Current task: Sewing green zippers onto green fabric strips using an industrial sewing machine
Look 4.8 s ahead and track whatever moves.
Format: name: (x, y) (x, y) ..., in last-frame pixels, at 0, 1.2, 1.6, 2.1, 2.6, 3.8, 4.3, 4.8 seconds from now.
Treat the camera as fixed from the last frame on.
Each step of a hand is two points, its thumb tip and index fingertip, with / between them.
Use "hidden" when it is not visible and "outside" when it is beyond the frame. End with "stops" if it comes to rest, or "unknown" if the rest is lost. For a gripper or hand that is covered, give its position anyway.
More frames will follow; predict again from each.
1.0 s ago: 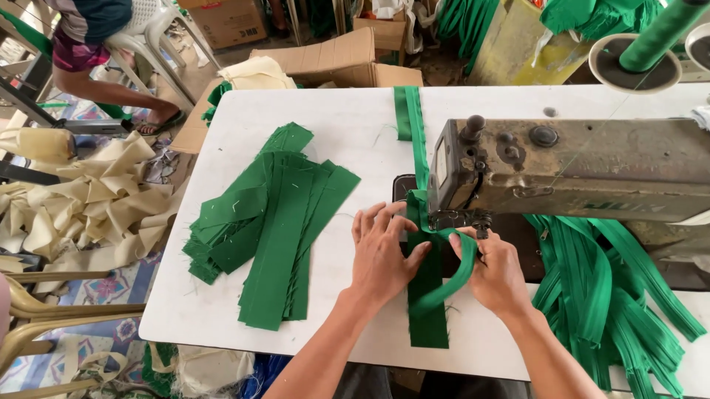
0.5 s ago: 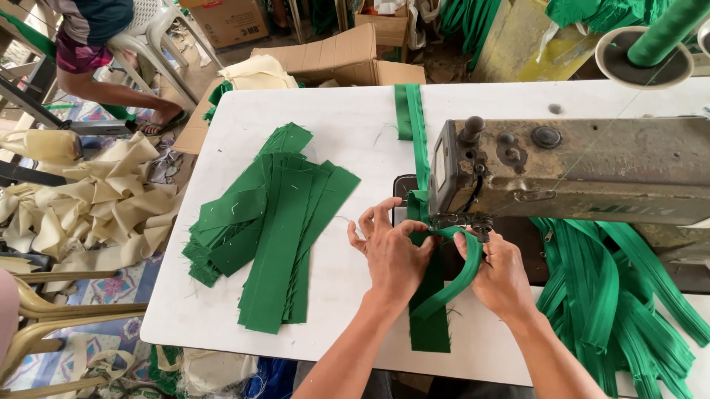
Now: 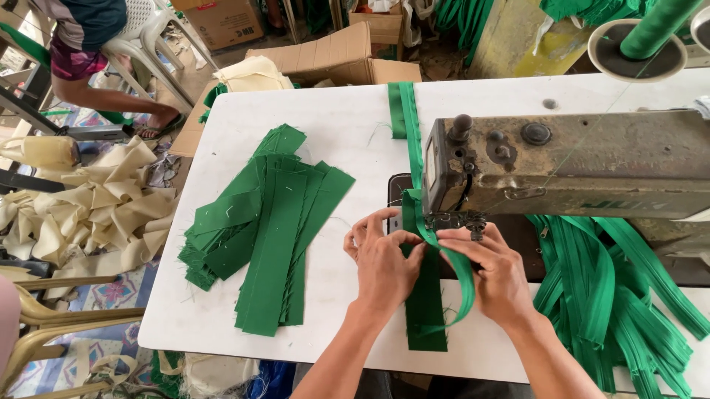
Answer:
green zipper: (457, 262) (433, 274) (430, 297) (433, 307) (433, 289) (435, 252) (424, 227) (421, 211)
dark green fabric strip: (425, 274) (421, 266) (421, 265) (417, 269) (417, 250) (418, 227) (409, 204) (409, 196)
left hand: (420, 248)/(418, 247) (420, 240)/(424, 233) (415, 275)/(425, 254) (428, 276)/(426, 244) (428, 260)/(424, 225) (424, 273)/(427, 262) (422, 259)/(425, 244) (419, 248)/(424, 243)
right hand: (441, 256)/(437, 248) (443, 275)/(428, 259) (441, 293)/(433, 286) (444, 321)/(435, 313) (445, 297)/(433, 286) (441, 271)/(438, 270) (440, 251)/(434, 252) (443, 242)/(439, 247)

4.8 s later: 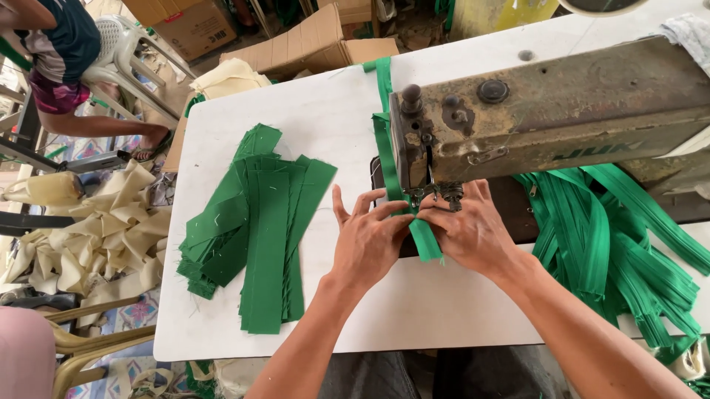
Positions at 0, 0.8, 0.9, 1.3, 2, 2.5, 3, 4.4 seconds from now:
left hand: (407, 226)/(411, 220) (410, 215)/(403, 214) (411, 216)/(405, 215) (403, 213)/(400, 216) (409, 216)/(403, 220) (401, 224)/(401, 236) (405, 269)/(409, 227) (409, 252)/(407, 211)
right hand: (430, 216)/(427, 221) (423, 209)/(435, 217) (420, 212)/(427, 218) (425, 215)/(429, 217) (431, 208)/(423, 215) (424, 224)/(420, 227) (450, 251)/(423, 230) (431, 271)/(422, 232)

